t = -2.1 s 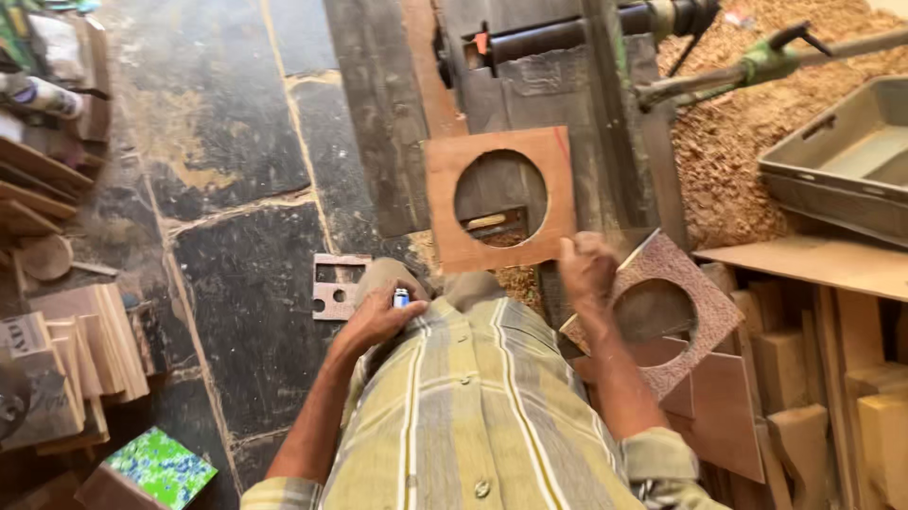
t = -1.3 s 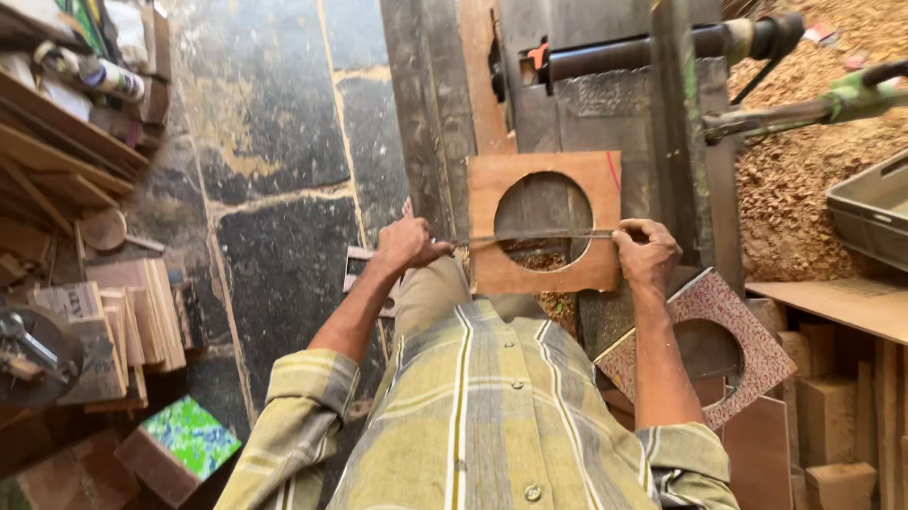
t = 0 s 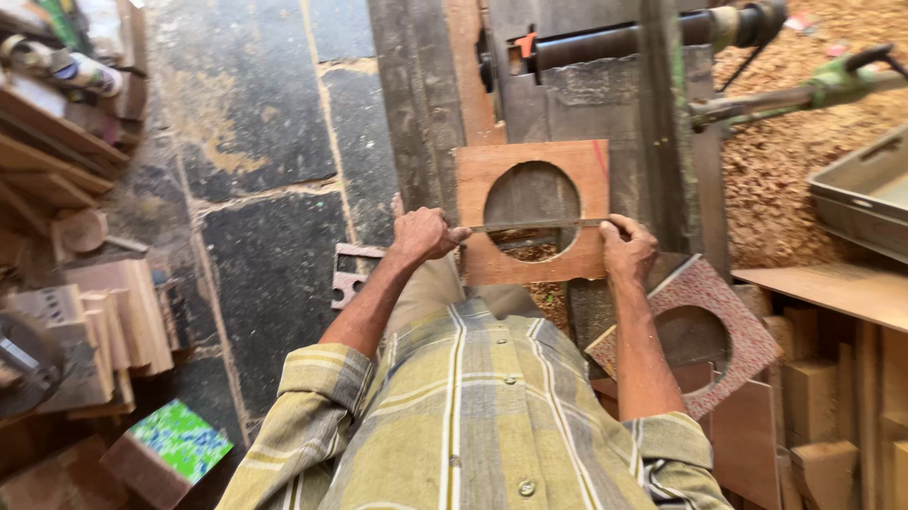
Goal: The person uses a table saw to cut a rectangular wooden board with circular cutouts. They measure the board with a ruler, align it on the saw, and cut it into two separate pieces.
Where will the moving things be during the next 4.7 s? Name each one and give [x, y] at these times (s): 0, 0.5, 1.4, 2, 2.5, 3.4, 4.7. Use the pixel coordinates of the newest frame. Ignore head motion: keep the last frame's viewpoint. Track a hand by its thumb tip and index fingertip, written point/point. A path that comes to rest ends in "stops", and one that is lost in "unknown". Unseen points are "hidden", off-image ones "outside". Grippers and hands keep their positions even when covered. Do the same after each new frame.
square wooden board with a round hole and red mark: [532, 211] [532, 211] [532, 211] [532, 211] [531, 211] [697, 124] outside
small blue and silver tape measure: [448, 232] [445, 229] [442, 227] [435, 225] [426, 283] hidden hidden
left hand: [467, 234]/[443, 238] [460, 232]/[438, 230] [451, 223]/[430, 217] [453, 225]/[428, 233] [451, 269]/[449, 262] [555, 292]/[547, 279] [668, 228]/[659, 235]
right hand: [607, 225]/[612, 219] [604, 219]/[608, 216] [606, 220]/[610, 215] [597, 253]/[608, 242] [596, 251]/[607, 240] [726, 161]/[769, 136] outside

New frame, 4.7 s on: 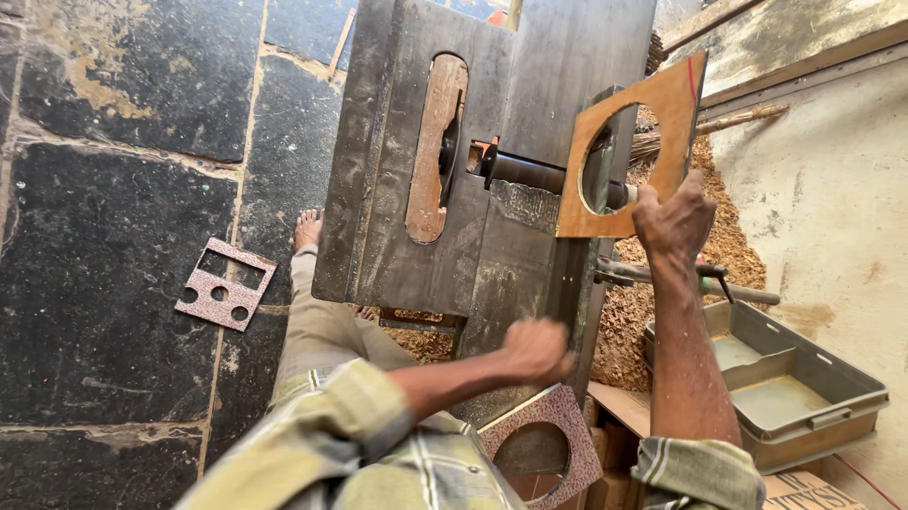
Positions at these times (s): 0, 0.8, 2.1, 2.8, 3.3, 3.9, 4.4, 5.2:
square wooden board with a round hole and red mark: [624, 156] [637, 92] [572, 309] [604, 273] [608, 245] [611, 217] [616, 193] [636, 71]
small blue and silver tape measure: hidden hidden [367, 306] [345, 364] [366, 354] [371, 358] [367, 357] [337, 359]
left hand: [552, 352]/[544, 356] [385, 361]/[375, 371] [389, 229]/[408, 287] [380, 329]/[379, 347] [402, 320]/[397, 339] [410, 328]/[403, 346] [405, 328]/[395, 348] [373, 333]/[366, 341]
right hand: [654, 191]/[674, 182] [665, 123]/[692, 114] [582, 397]/[605, 389] [616, 319]/[662, 302] [632, 296]/[665, 275] [635, 263]/[659, 248] [644, 239]/[668, 218] [670, 106]/[690, 78]

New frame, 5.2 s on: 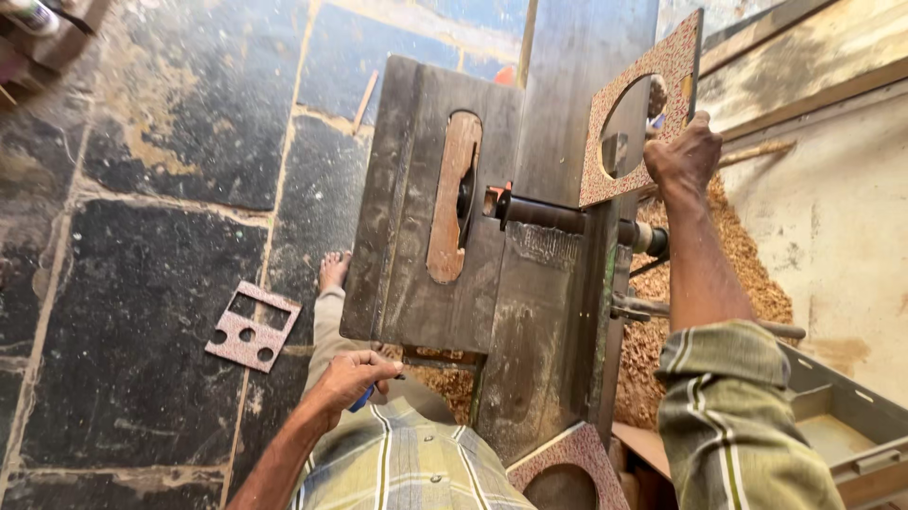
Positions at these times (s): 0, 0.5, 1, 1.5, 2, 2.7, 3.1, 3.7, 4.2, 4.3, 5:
square wooden board with a round hole and red mark: [638, 119] [620, 295] [622, 253] [627, 192] [636, 135] [490, 327] [474, 313] stops
small blue and silver tape measure: [362, 397] [369, 395] [389, 387] [381, 386] [358, 391] [364, 361] [360, 401] [364, 341] [345, 337] stops
left hand: [396, 370]/[390, 379] [405, 378]/[397, 384] [426, 375]/[419, 377] [420, 369]/[413, 373] [393, 367]/[388, 374] [381, 369]/[378, 366] [376, 416]/[369, 385] [391, 348]/[382, 340] [360, 337]/[355, 336] stops
right hand: [673, 150]/[689, 124] [651, 342]/[677, 332] [650, 297]/[670, 288] [663, 230]/[675, 217] [672, 166]/[688, 145] [438, 398]/[450, 368] [397, 375]/[401, 360] [531, 341]/[532, 337] [536, 326]/[548, 320] [535, 326]/[546, 321] [536, 327]/[541, 326]

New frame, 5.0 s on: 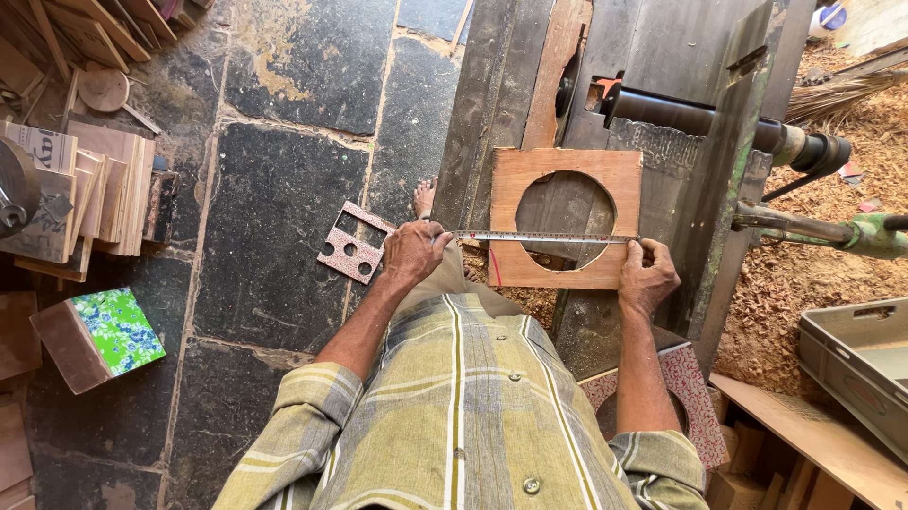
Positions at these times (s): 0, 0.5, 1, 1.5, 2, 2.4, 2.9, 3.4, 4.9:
square wooden board with a round hole and red mark: [566, 220] [566, 220] [566, 220] [558, 221] [688, 244] [732, 227] [734, 218] [760, 149] [801, 21]
small blue and silver tape measure: [433, 237] [434, 236] [438, 240] [457, 270] [631, 280] hidden hidden hidden [469, 183]
left hand: [449, 237]/[441, 238] [447, 237]/[440, 239] [452, 236]/[444, 236] [480, 257]/[481, 249] [655, 301]/[657, 282] [707, 325]/[683, 307] [714, 302]/[690, 303] [751, 232]/[728, 241] [493, 201]/[504, 177]
right hand: [635, 244]/[641, 243] [634, 243]/[640, 244] [632, 242]/[635, 244] [603, 284]/[622, 271] [676, 314]/[694, 302] [735, 288]/[763, 285] [743, 281]/[777, 280] [770, 205]/[795, 206] [828, 79]/[844, 78]

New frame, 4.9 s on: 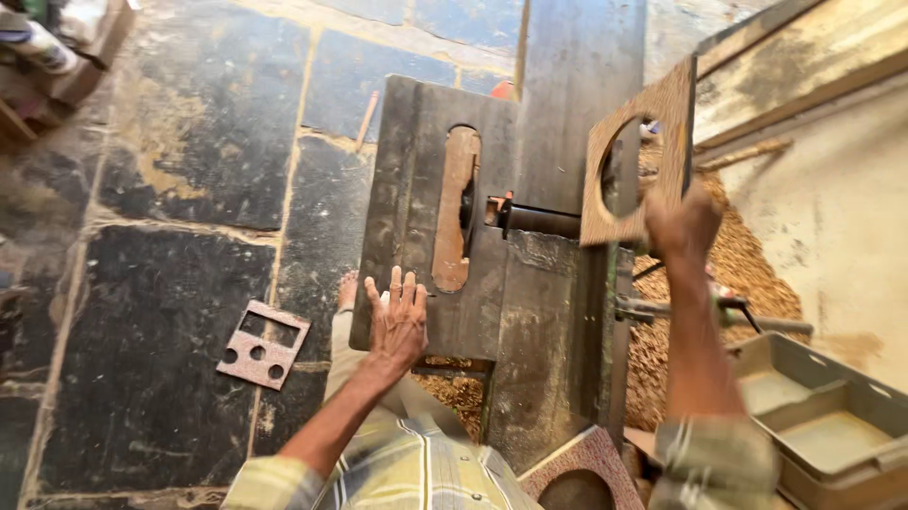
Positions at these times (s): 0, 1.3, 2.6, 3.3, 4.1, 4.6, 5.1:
square wooden board with a round hole and red mark: [634, 163] [625, 198] [485, 350] [489, 359] [479, 348] stops
small blue and silver tape measure: [387, 297] [389, 306] [372, 380] [357, 379] [373, 312] [370, 314] [371, 332]
left hand: [412, 312]/[420, 289] [421, 331]/[426, 316] [393, 362]/[388, 368] [380, 388]/[378, 384] [385, 315]/[384, 310] [379, 317]/[376, 310] [378, 335]/[378, 331]
right hand: [660, 204]/[670, 203] [654, 235]/[661, 230] [432, 395]/[450, 363] [527, 378]/[532, 369] [501, 385]/[535, 352] stops

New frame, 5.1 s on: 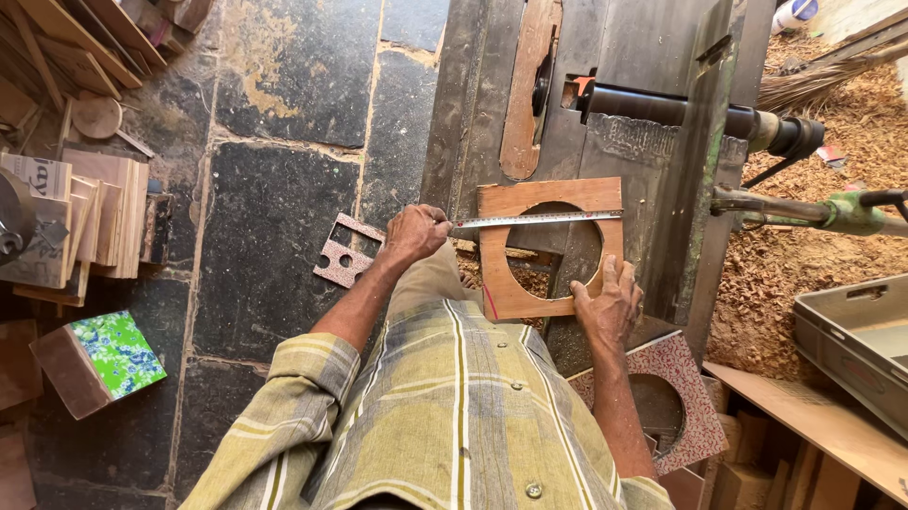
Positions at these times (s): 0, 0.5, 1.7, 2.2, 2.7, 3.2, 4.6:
small blue and silver tape measure: [438, 225] [437, 225] [435, 253] stops
left hand: [444, 227]/[446, 225] [447, 225]/[447, 225] [450, 256]/[446, 254] stops

